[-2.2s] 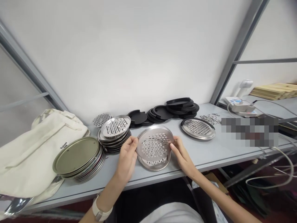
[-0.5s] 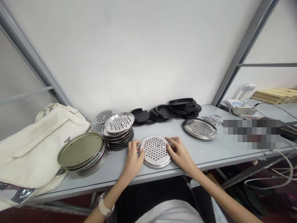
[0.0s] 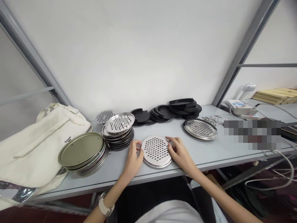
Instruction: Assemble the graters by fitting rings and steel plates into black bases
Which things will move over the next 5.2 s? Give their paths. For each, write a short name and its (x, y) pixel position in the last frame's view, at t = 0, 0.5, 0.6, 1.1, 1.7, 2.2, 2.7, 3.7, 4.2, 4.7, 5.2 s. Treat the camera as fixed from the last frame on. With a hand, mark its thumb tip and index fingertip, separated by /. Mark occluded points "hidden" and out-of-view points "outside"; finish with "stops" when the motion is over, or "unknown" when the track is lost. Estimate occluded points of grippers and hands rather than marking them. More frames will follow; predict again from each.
perforated steel plate: (156, 150) (156, 149) (156, 149) (156, 149) (162, 147) (162, 149) (163, 150) (169, 139) (174, 137) stops
round steel tray: (156, 153) (156, 152) (156, 152) (157, 152) (162, 150) (161, 152) (162, 152) (169, 141) (174, 138) hidden hidden
left hand: (143, 149)/(141, 144) (143, 150)/(141, 145) (144, 149)/(141, 145) (144, 148)/(139, 143) (148, 151)/(142, 144) (149, 150)/(142, 142) (150, 150)/(145, 143) (146, 148)/(144, 144) (146, 151)/(145, 145) (146, 151)/(145, 146) (146, 152)/(146, 148)
right hand: (169, 143)/(165, 138) (168, 143)/(167, 140) (168, 143)/(167, 140) (166, 143)/(167, 139) (172, 139)/(173, 136) (171, 140)/(172, 136) (173, 138)/(172, 136) (181, 135)/(183, 128) (181, 139)/(184, 136) (144, 127)/(141, 124) (138, 115)/(138, 113)

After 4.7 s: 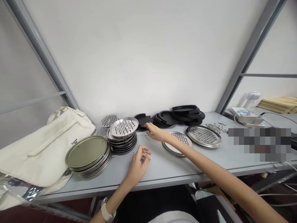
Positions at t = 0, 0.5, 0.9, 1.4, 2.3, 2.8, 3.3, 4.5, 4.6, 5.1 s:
perforated steel plate: (178, 143) (178, 143) (178, 143) (178, 143) (178, 144) (177, 147) (168, 151) stops
black plastic base: (143, 120) (143, 117) (166, 118) (152, 149) (153, 151) (161, 155) stops
left hand: (149, 156)/(148, 151) (149, 157)/(150, 153) (145, 150)/(149, 150) (144, 149)/(142, 145) (145, 150)/(141, 142) (152, 158)/(148, 145) (162, 173)/(149, 145) (161, 171)/(149, 145) stops
right hand: (148, 132)/(144, 128) (142, 120)/(142, 118) (167, 136)/(163, 133) (167, 162)/(165, 150) (168, 127)/(170, 132) (167, 128)/(169, 133) (162, 133)/(163, 134) (165, 132)/(165, 133) (170, 132)/(168, 134) (174, 133)/(169, 137)

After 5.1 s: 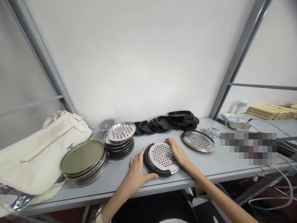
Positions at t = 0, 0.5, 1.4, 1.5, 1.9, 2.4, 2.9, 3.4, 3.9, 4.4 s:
perforated steel plate: (163, 157) (161, 157) (161, 157) (160, 156) (161, 157) (160, 156) (156, 156) (155, 150) (154, 150) (156, 154)
black plastic base: (159, 160) (158, 160) (159, 159) (158, 159) (158, 158) (158, 158) (154, 159) (154, 153) (153, 153) (154, 156)
left hand: (157, 175)/(145, 148) (157, 174)/(143, 146) (156, 173)/(143, 147) (156, 173)/(142, 147) (155, 173)/(143, 147) (155, 173)/(143, 147) (156, 178)/(146, 149) (152, 164)/(148, 150) (152, 164)/(144, 146) (152, 172)/(143, 148)
right hand: (170, 138)/(165, 142) (168, 140)/(161, 142) (171, 139)/(164, 139) (172, 139)/(166, 139) (176, 139)/(167, 138) (168, 141)/(163, 141) (170, 140)/(161, 139) unknown

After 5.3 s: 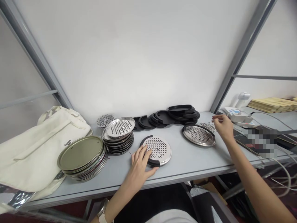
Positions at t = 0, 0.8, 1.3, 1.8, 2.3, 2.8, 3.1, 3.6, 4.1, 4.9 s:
small metal ring: hidden hidden hidden hidden (207, 125) (189, 117) (152, 145) (149, 152) stops
left hand: (154, 167)/(153, 151) (154, 167)/(154, 151) (154, 167)/(154, 151) (154, 167)/(154, 151) (154, 166)/(154, 151) (156, 165)/(154, 150) (151, 143)/(153, 140) (150, 151)/(149, 152) (150, 154)/(152, 155) (150, 155)/(151, 156)
right hand: (215, 119)/(212, 117) (207, 126)/(209, 129) (207, 125)/(209, 127) (212, 122)/(213, 120) (207, 126)/(208, 128) (193, 120)/(192, 119) (157, 145)/(154, 147) (154, 154)/(151, 155) (157, 151)/(153, 151) (155, 156)/(152, 156)

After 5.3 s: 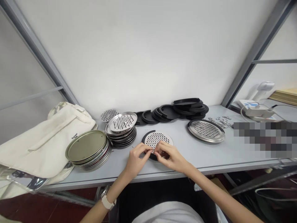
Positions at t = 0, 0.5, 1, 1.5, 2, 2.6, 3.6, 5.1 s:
right hand: (157, 153)/(158, 156) (157, 155)/(158, 157) (159, 152)/(159, 153) (159, 150)/(160, 152) (159, 151)/(160, 153) (160, 151)/(160, 153) (160, 150)/(161, 153) (159, 148)/(158, 149)

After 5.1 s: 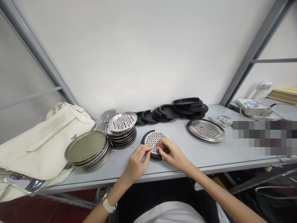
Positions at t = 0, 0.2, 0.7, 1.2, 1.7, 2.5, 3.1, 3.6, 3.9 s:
right hand: (160, 148)/(158, 149) (161, 147)/(159, 149) (162, 147)/(162, 148) (158, 148)/(156, 149) (158, 148)/(156, 151) (159, 146)/(159, 149) (159, 149)/(159, 151) (159, 149)/(160, 152) (160, 148)/(163, 153)

